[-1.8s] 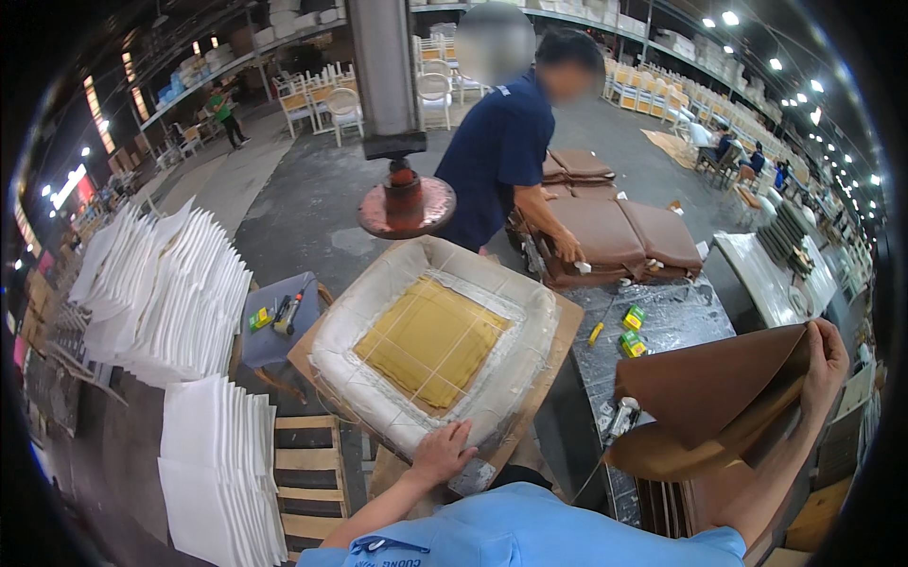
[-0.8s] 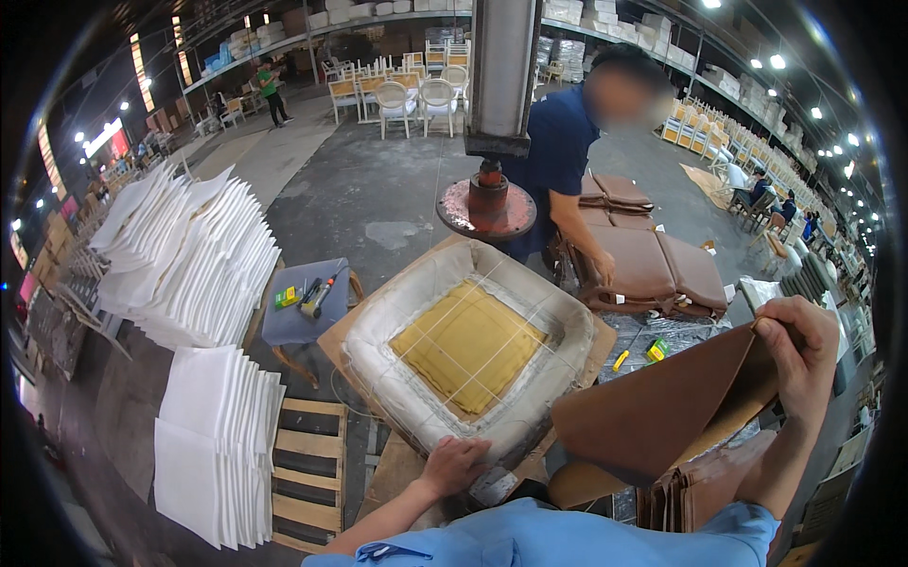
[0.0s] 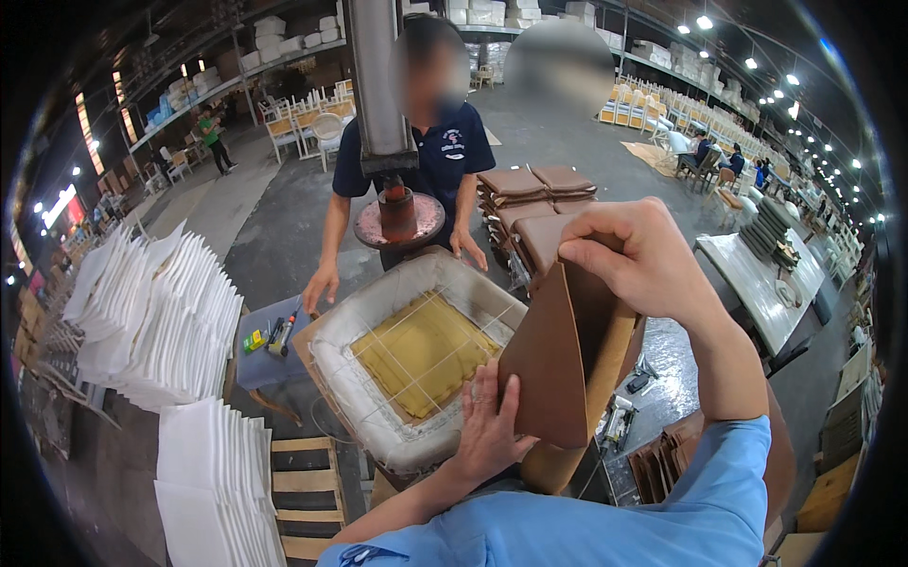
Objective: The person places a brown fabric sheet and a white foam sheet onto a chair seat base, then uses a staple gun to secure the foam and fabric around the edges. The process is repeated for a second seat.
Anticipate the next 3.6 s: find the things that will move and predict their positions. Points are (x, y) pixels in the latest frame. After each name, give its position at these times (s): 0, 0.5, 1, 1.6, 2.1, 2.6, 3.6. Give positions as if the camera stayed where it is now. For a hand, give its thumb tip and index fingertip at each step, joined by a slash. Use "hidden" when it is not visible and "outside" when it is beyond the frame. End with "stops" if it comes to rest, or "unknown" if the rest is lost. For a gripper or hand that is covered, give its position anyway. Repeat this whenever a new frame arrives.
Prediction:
brown leather-like fabric sheet: (567, 361) (483, 432) (414, 373) (416, 366) (426, 356) (400, 348) (249, 407)
left hand: (534, 435)/(513, 376) (318, 440)/(310, 433) (284, 354)/(290, 348) (293, 346)/(278, 343) (328, 422)/(330, 421) (334, 427)/(336, 435) (318, 562)/(322, 564)
right hand: (572, 250)/(573, 242) (680, 352)/(660, 331) (514, 265)/(511, 262) (467, 246)/(467, 225) (544, 357)/(552, 362) (553, 341)/(559, 337) (408, 432)/(407, 416)

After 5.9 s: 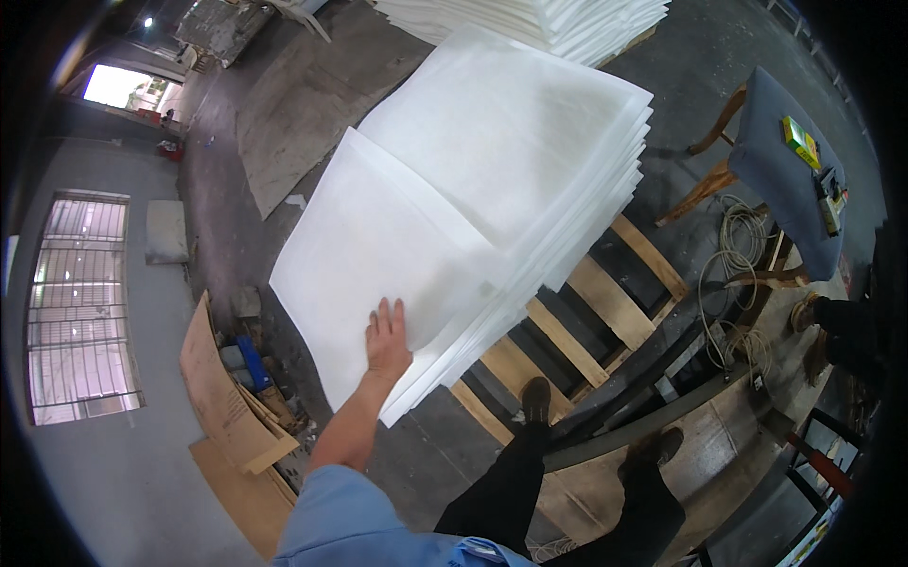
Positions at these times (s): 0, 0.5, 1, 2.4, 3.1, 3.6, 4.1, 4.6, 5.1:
plywood seat base with white foam: (376, 269) (283, 221) (173, 208) hidden hidden hidden hidden hidden hidden
left hand: (423, 315)/(422, 267) (281, 221)/(267, 196) (80, 299)/(66, 221) unknown

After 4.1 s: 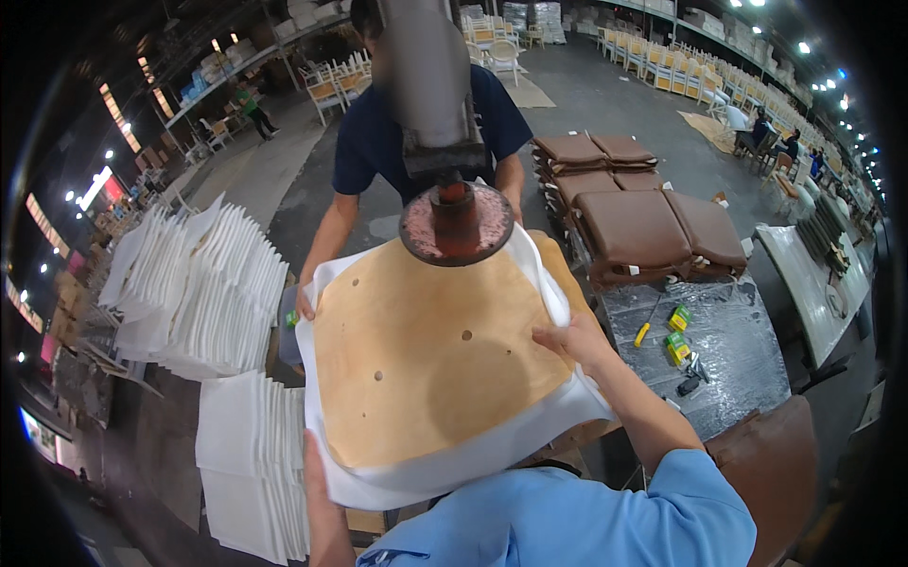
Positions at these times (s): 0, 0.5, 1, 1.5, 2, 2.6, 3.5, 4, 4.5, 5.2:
plywood seat base with white foam: (437, 347) (475, 346) (483, 349) (483, 349) (485, 347) (486, 346) (485, 351) (496, 349) (486, 351) (486, 354)
left hand: (307, 433)/(333, 425) (358, 416)/(391, 401) (392, 424)/(399, 418) (401, 425)/(396, 415) (393, 426)/(390, 421) (394, 421)/(385, 416) (470, 454)/(490, 452) (496, 434)/(512, 438) (492, 434)/(506, 438) (499, 436)/(517, 439)
right hand: (531, 332)/(530, 323) (582, 366)/(579, 353) (592, 357)/(602, 333) (588, 369)/(600, 350) (574, 372)/(596, 349) (577, 369)/(596, 351) (611, 360)/(605, 362) (627, 420)/(618, 421) (541, 392)/(532, 399) (524, 414)/(514, 430)

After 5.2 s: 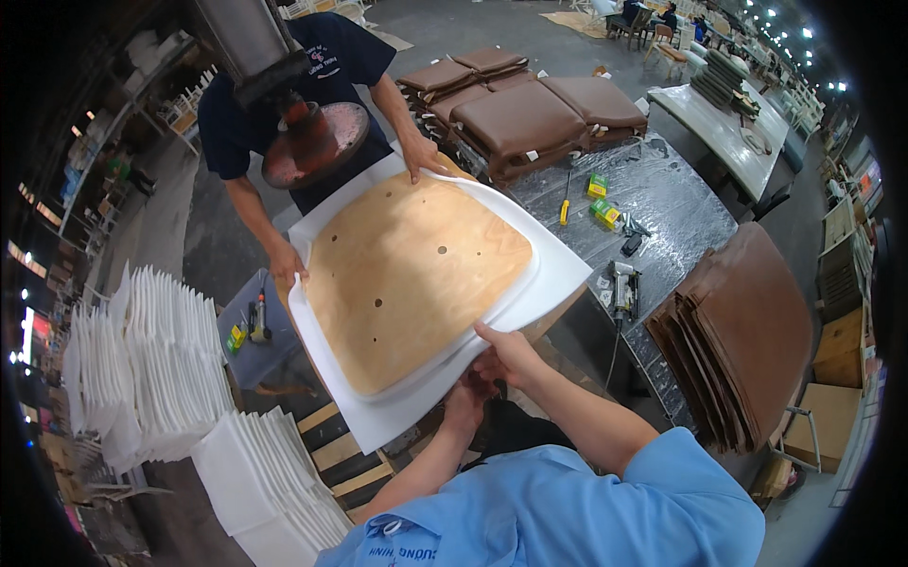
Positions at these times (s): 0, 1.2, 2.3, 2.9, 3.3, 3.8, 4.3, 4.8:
brown leather-like fabric sheet: (556, 312) (556, 312) (464, 162) (276, 294) (277, 284) (462, 169) stops
left hand: (462, 352)/(482, 349) (447, 376)/(467, 369) (332, 374)/(336, 383) (327, 378)/(339, 387) (320, 373)/(332, 381) (319, 366)/(334, 374) (318, 367)/(334, 375) (320, 366)/(332, 382)
right hand: (475, 319)/(474, 340) (482, 305)/(479, 319) (523, 229)/(531, 233) (529, 231)/(528, 239) (528, 229)/(530, 238) (524, 228)/(531, 234) (526, 235)/(531, 242) (531, 237)/(534, 245)

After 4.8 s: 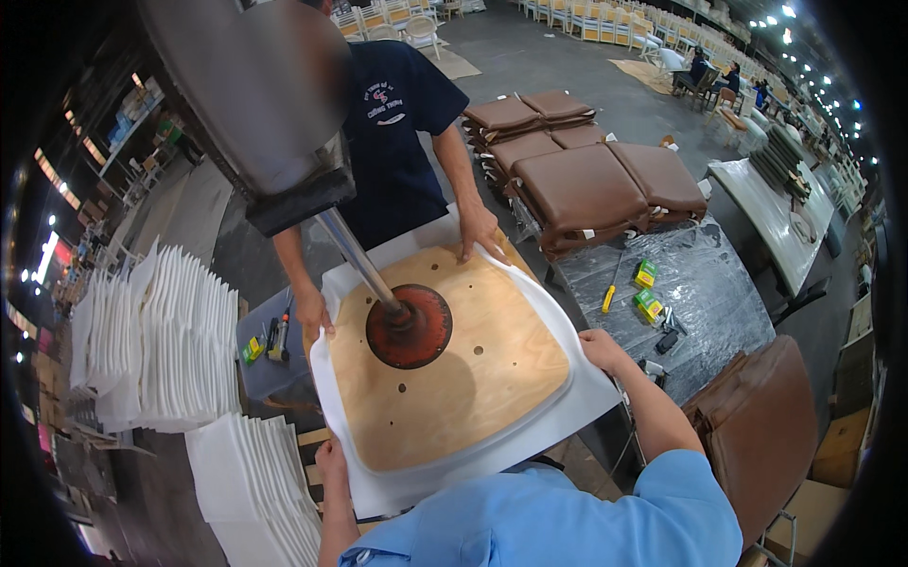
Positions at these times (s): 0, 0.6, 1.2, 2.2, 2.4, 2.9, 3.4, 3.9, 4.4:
brown leather-like fabric sheet: (521, 264) (525, 274) (339, 412) (487, 229) stops
left hand: (332, 424)/(341, 438) (338, 428)/(348, 433) (345, 432)/(354, 433) (429, 430)/(429, 422) (443, 435)/(446, 422) (435, 438)/(443, 423) (488, 442)/(494, 437) (603, 442)/(606, 439) (641, 373)/(647, 389)
right hand: (569, 340)/(569, 346) (561, 326)/(557, 335) (560, 329)/(562, 338) (495, 371)/(475, 348) (500, 381)/(479, 356) (491, 385)/(476, 358) (597, 426)/(595, 424) (628, 392)/(642, 387) (674, 371)/(659, 374)

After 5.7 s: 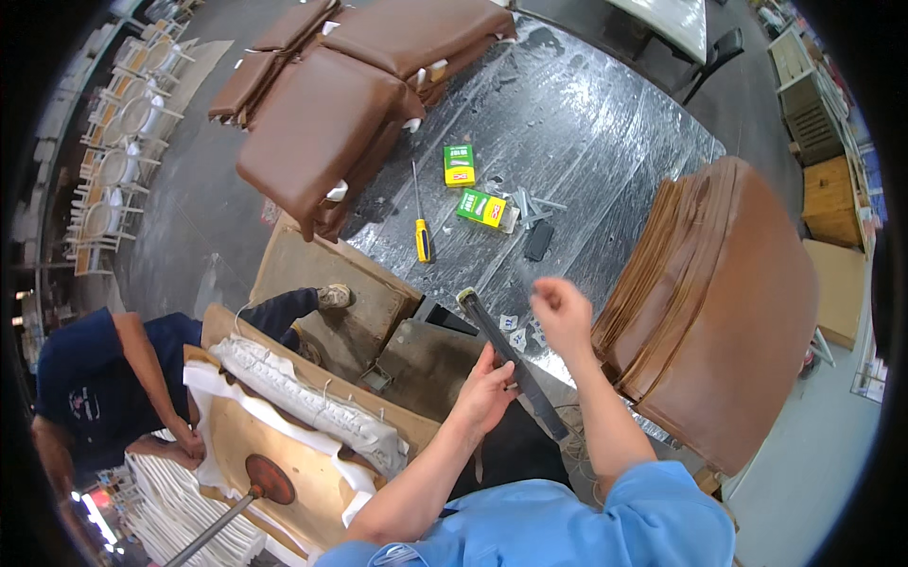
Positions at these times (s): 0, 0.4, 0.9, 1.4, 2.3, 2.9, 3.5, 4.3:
brown leather-like fabric sheet: (199, 357) (199, 357) (199, 357) (199, 357) (199, 357) (361, 506) (368, 512) (370, 501)
grey pneumatic staple gun: (508, 361) (481, 321) (518, 367) (446, 374) (318, 418) (306, 449) stops
left hand: (513, 361)/(507, 332) (526, 375)/(512, 333) (513, 407)/(517, 378) (449, 440)/(411, 403) (367, 520)/(387, 507) (356, 495)/(379, 492) (364, 488)/(381, 498) (361, 496)/(389, 511)
right hand: (536, 298)/(537, 285) (501, 350)/(499, 339) (525, 310)/(497, 336) (460, 325)/(437, 347) (293, 439)/(302, 404) (333, 479)/(348, 471) (374, 456)/(389, 482) (365, 474)/(396, 489)

